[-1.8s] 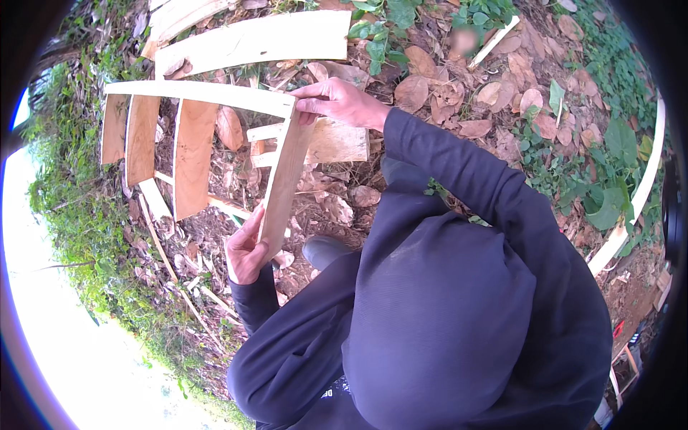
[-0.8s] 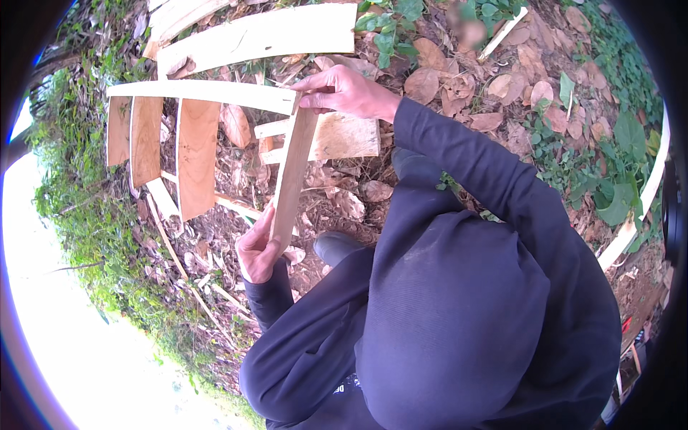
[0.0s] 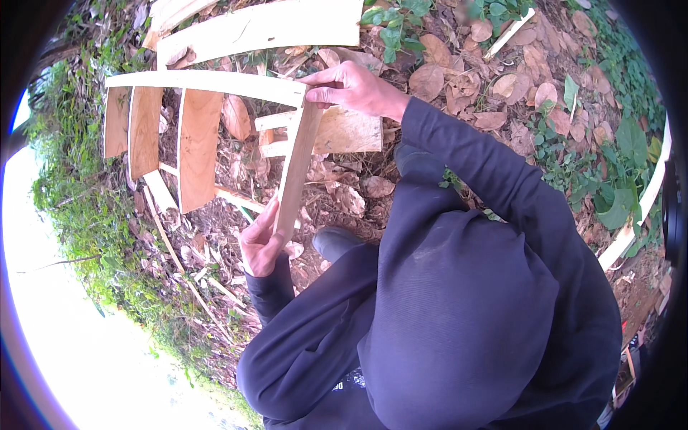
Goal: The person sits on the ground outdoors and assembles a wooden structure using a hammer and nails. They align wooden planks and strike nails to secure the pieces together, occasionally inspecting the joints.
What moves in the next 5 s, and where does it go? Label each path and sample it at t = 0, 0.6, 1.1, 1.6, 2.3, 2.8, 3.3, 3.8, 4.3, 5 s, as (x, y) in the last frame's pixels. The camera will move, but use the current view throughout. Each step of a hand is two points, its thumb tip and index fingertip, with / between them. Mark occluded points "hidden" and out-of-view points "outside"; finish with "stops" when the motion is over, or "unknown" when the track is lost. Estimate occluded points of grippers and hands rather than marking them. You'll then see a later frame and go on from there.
short wooden plank: (298, 164) (297, 163) (295, 162) (293, 162) (292, 169) (283, 176) (279, 181) (279, 184) (277, 190) (300, 168)
wooden frame of rails and slats: (189, 126) (189, 126) (189, 126) (189, 126) (189, 126) (281, 56) (276, 65) (273, 76) (265, 82) (268, 88)
left hand: (280, 236)/(276, 202) (280, 235)/(277, 200) (282, 235)/(279, 200) (277, 235)/(276, 197) (284, 241)/(285, 198) (289, 242)/(289, 202) stops
right hand: (307, 99)/(299, 88) (308, 96)/(298, 86) (308, 106)/(293, 71) (306, 107)/(295, 71) (311, 100)/(314, 74) (322, 80)/(306, 61) (333, 72)/(318, 51) (340, 69)/(326, 46) (338, 69)/(325, 48) (342, 62)/(330, 60)

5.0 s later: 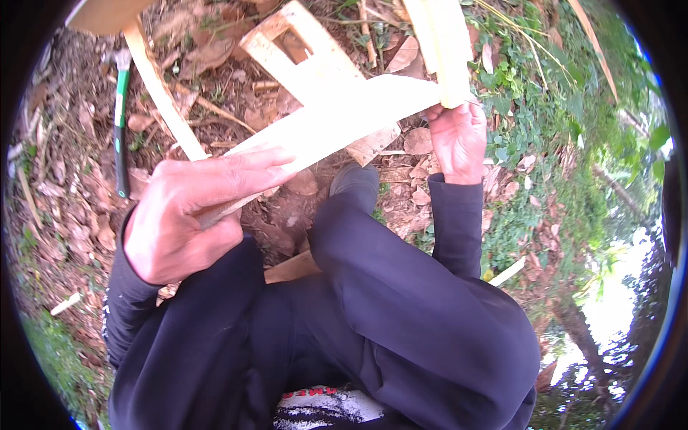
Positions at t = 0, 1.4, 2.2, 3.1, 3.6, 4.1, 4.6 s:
short wooden plank: (328, 129) (336, 115) (338, 115) (336, 117) (335, 117) (329, 115) (321, 111)
wooden frame of rails and slats: (449, 48) outside stops
left hand: (215, 221)/(286, 168) (221, 176)/(241, 130) (219, 176)/(240, 128) (220, 177)/(243, 132) (221, 175)/(244, 129) (224, 178)/(247, 129) (194, 206)/(194, 120)
right hand: (461, 102)/(452, 81) (435, 83)/(417, 67) (435, 84)/(422, 63) (433, 83)/(420, 63) (434, 83)/(421, 63) (398, 92)/(416, 53) (406, 93)/(407, 54)

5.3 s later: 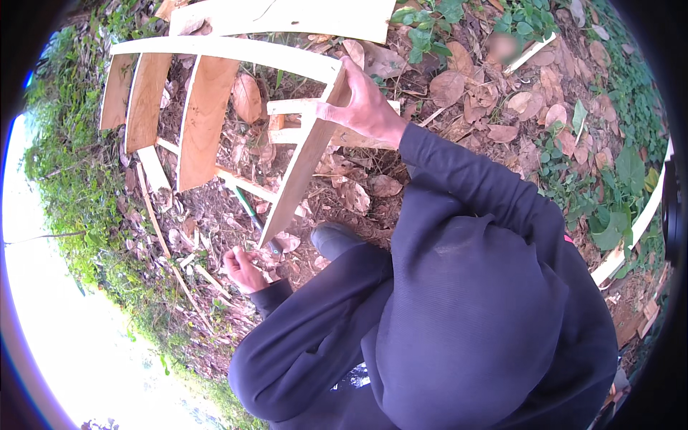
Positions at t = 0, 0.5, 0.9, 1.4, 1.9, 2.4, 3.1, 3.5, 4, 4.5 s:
green-handled claw hammer: (248, 209) (249, 206) (238, 209) (175, 139) (320, 40) (259, 21) (288, 27) (279, 28) (286, 28) (286, 29)
left hand: (239, 248)/(243, 249) (276, 231)/(265, 228) (242, 239)/(240, 242) (151, 238)/(173, 244) (211, 172)/(220, 191) (285, 126)/(250, 123) (296, 80)/(272, 87) (291, 75)/(268, 84) (295, 80)/(271, 88) (296, 82)/(272, 90)

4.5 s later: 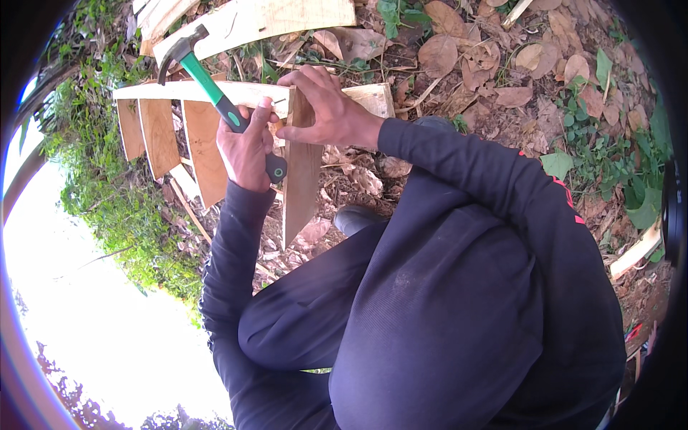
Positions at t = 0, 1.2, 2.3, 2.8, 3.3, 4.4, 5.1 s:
right hand: (282, 137)/(284, 87) (284, 124)/(285, 89) (298, 91)/(285, 93) (296, 93)/(288, 97) (295, 92)/(288, 98) (297, 101)/(290, 105) (301, 96)/(300, 100)

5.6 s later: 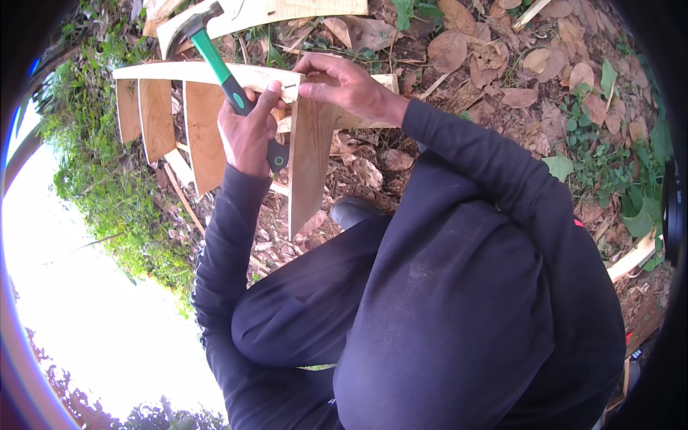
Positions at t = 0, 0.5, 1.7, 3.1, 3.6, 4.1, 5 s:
short wooden plank: (310, 156) (312, 156) (311, 152) (353, 112) (306, 141) (299, 143) (348, 168)
green-handled claw hammer: (218, 70) (216, 68) (215, 70) (192, 89) (208, 89) (216, 88) (204, 199)
wooden frame of rails and slats: (198, 113) (196, 113) (196, 112) (176, 124) (185, 123) (190, 121) (167, 191)
left hand: (276, 85)/(255, 99) (272, 84)/(252, 98) (272, 83)/(252, 96) (243, 94)/(227, 104) (257, 95)/(237, 106) (268, 100)/(247, 108) (243, 222)/(227, 223)
right hand: (299, 92)/(293, 83) (302, 92)/(295, 85) (306, 89)/(300, 74) (389, 44)/(388, 20) (318, 101)/(315, 84) (302, 99)/(296, 83) (427, 156)/(408, 144)

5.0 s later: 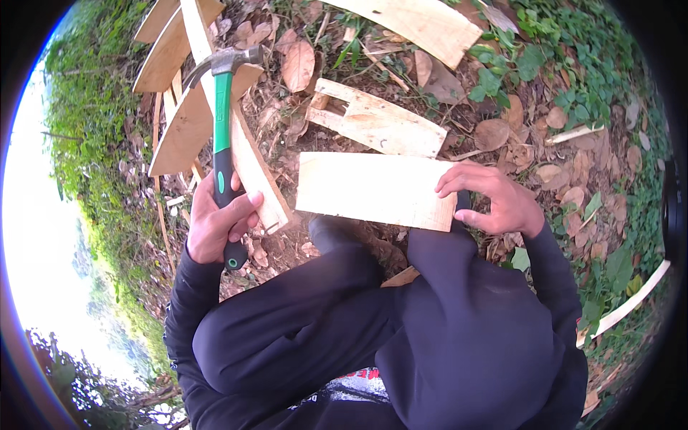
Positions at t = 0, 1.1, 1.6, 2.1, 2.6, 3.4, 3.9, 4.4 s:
short wooden plank: (374, 190) (355, 192) (355, 192) (386, 186) (382, 188) (411, 175) (519, 142) (401, 144)
green-handled claw hammer: (222, 145) (252, 167) (279, 164) (267, 188) (236, 173) (375, 147) (400, 68) (287, 112)
wooden frame of rails and slats: (197, 107) (166, 188) (200, 172) (203, 159) stops
left hand: (258, 194)/(232, 186) (287, 214)/(268, 210) (311, 204)/(291, 200) (285, 205)/(279, 214) (268, 194)/(264, 193) (376, 199)/(373, 164) (426, 171)/(407, 162) (320, 196)/(284, 217)
right hand: (462, 212)/(451, 196) (344, 99)/(346, 102) (351, 84)/(356, 80) (449, 200)/(460, 208) (452, 175)/(448, 185) (475, 148)/(494, 174) (628, 172)/(619, 165) (449, 134)/(452, 118)

